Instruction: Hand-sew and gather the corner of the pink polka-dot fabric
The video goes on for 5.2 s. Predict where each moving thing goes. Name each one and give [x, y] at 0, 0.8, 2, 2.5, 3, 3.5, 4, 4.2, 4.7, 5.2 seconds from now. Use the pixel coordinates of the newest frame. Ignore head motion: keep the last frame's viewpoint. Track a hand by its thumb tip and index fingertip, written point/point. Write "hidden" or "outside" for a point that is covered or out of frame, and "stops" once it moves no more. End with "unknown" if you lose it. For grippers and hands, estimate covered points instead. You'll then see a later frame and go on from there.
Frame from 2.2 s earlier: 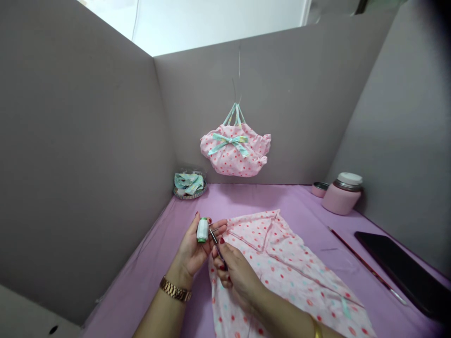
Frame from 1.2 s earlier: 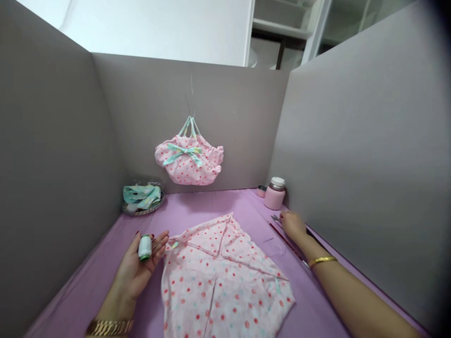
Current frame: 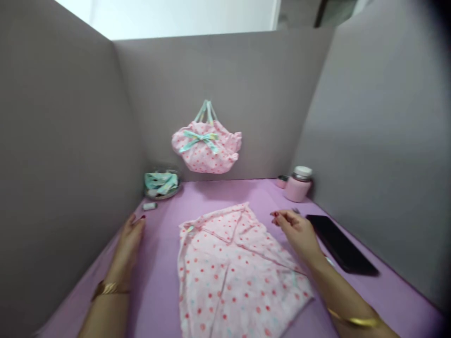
sewing needle: hidden hidden hidden hidden hidden [256, 250] [249, 247] [253, 241] [266, 229] [275, 226]
length of white thread: hidden hidden [242, 243] [192, 224] [226, 246] [248, 252] [246, 249] [244, 243] [248, 240] [250, 242]
left hand: [149, 220]/[142, 213] [173, 228]/[172, 223] [240, 226]/[233, 233] [147, 212]/[148, 217] [170, 240]/[167, 231] [245, 248]/[245, 259] [246, 248]/[244, 258] [238, 244]/[243, 256] [233, 244]/[233, 256] [230, 251]/[225, 262]
right hand: [279, 215]/[275, 219] [282, 227]/[284, 229] [253, 262]/[248, 267] [296, 245]/[290, 250] [277, 252]/[268, 246] [259, 255]/[250, 247] [253, 248]/[248, 249] [256, 239]/[253, 244] [269, 229]/[266, 232] [277, 225]/[277, 231]

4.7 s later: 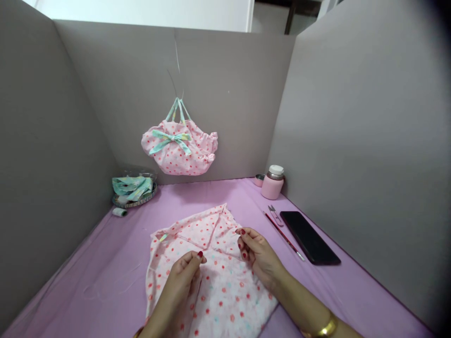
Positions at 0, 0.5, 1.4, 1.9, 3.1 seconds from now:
sewing needle: [237, 232] [246, 228] [234, 239] [243, 235] [258, 224]
length of white thread: [218, 246] [221, 248] [229, 256] [232, 252] [224, 275]
left hand: [203, 252]/[204, 265] [200, 259]/[194, 273] [227, 265]/[228, 257] [221, 265]/[223, 269] [210, 305]/[208, 312]
right hand: [239, 231]/[238, 235] [247, 227]/[248, 232] [235, 235]/[236, 242] [242, 230]/[243, 236] [258, 223]/[261, 228]

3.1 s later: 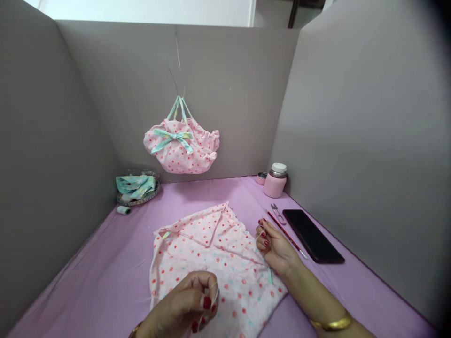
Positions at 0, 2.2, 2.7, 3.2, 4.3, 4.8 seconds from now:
sewing needle: [260, 223] [268, 214] [279, 218] [264, 218] [259, 196] [251, 191]
length of white thread: [227, 272] [108, 299] [211, 297] [205, 255] [254, 232] [247, 236]
right hand: [261, 221]/[263, 227] [269, 216]/[275, 220] [282, 214]/[280, 219] [267, 217]/[269, 220] [254, 192]/[253, 204] [246, 186]/[245, 199]

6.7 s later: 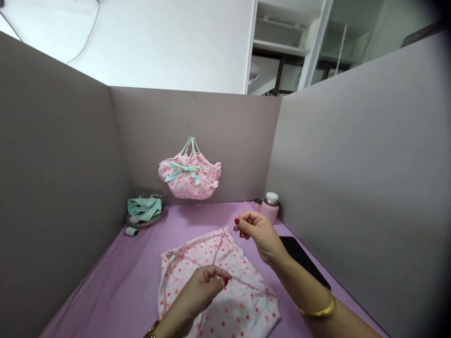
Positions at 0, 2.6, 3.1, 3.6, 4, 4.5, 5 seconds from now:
sewing needle: [236, 219] hidden hidden [268, 190] [177, 303] [201, 281] [203, 283]
length of white thread: [232, 254] [285, 220] [285, 203] [221, 225] [179, 291] [174, 307] [194, 293]
left hand: [225, 281]/[231, 278] [100, 286]/[101, 297] [79, 307]/[86, 306] [146, 281]/[147, 292] [182, 274]/[184, 289] outside [185, 303]/[188, 298]

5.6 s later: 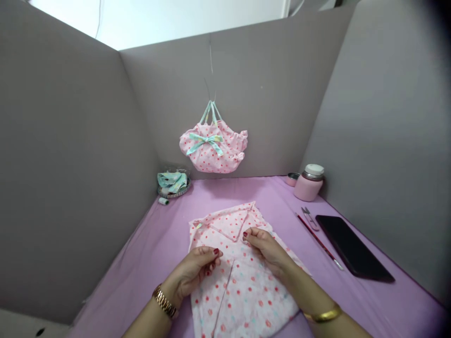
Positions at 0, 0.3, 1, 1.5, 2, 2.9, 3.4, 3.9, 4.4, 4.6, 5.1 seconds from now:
sewing needle: [244, 235] [235, 235] [231, 256] [223, 263] [229, 259] [238, 246] [229, 255] [221, 278] [217, 328] [217, 313] [219, 322]
length of white thread: [231, 247] [230, 247] [230, 262] [223, 259] [229, 260] [229, 251] [220, 270] hidden hidden hidden hidden
left hand: [222, 252]/[222, 259] [228, 251]/[229, 257] [231, 262]/[233, 272] [225, 252]/[225, 259] [225, 261]/[227, 267] [221, 254]/[220, 251] [208, 282]/[212, 284] outside outside outside/[191, 323] [210, 337]/outside
right hand: [243, 234]/[248, 240] [238, 241]/[235, 241] [229, 250]/[236, 259] [224, 270]/[232, 280] [230, 256]/[237, 265] [239, 246]/[245, 253] [232, 256]/[231, 257] [224, 280]/[221, 280] [220, 328]/[220, 336] [221, 318]/[219, 320] [222, 323]/[220, 324]

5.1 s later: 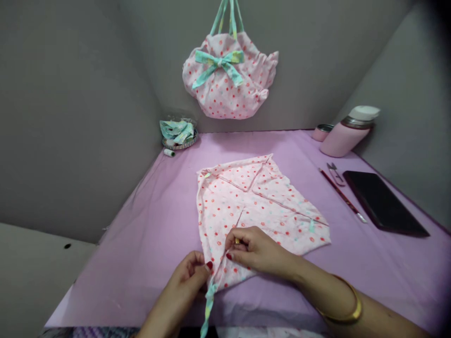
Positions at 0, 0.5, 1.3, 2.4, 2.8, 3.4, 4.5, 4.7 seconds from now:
sewing needle: [227, 253] [231, 246] [231, 270] stops
left hand: [219, 264]/[212, 266] [227, 272]/[222, 254] [225, 269]/[222, 252] [232, 270]/[229, 258] [227, 265]/[224, 253] [229, 265]/[227, 251] [231, 267]/[227, 251] [229, 269]/[223, 258]
right hand: [230, 254]/[228, 255] [235, 247]/[234, 256] [247, 272]/[239, 282] [247, 282]/[240, 286] [245, 273]/[236, 284] [247, 274]/[230, 275] stops

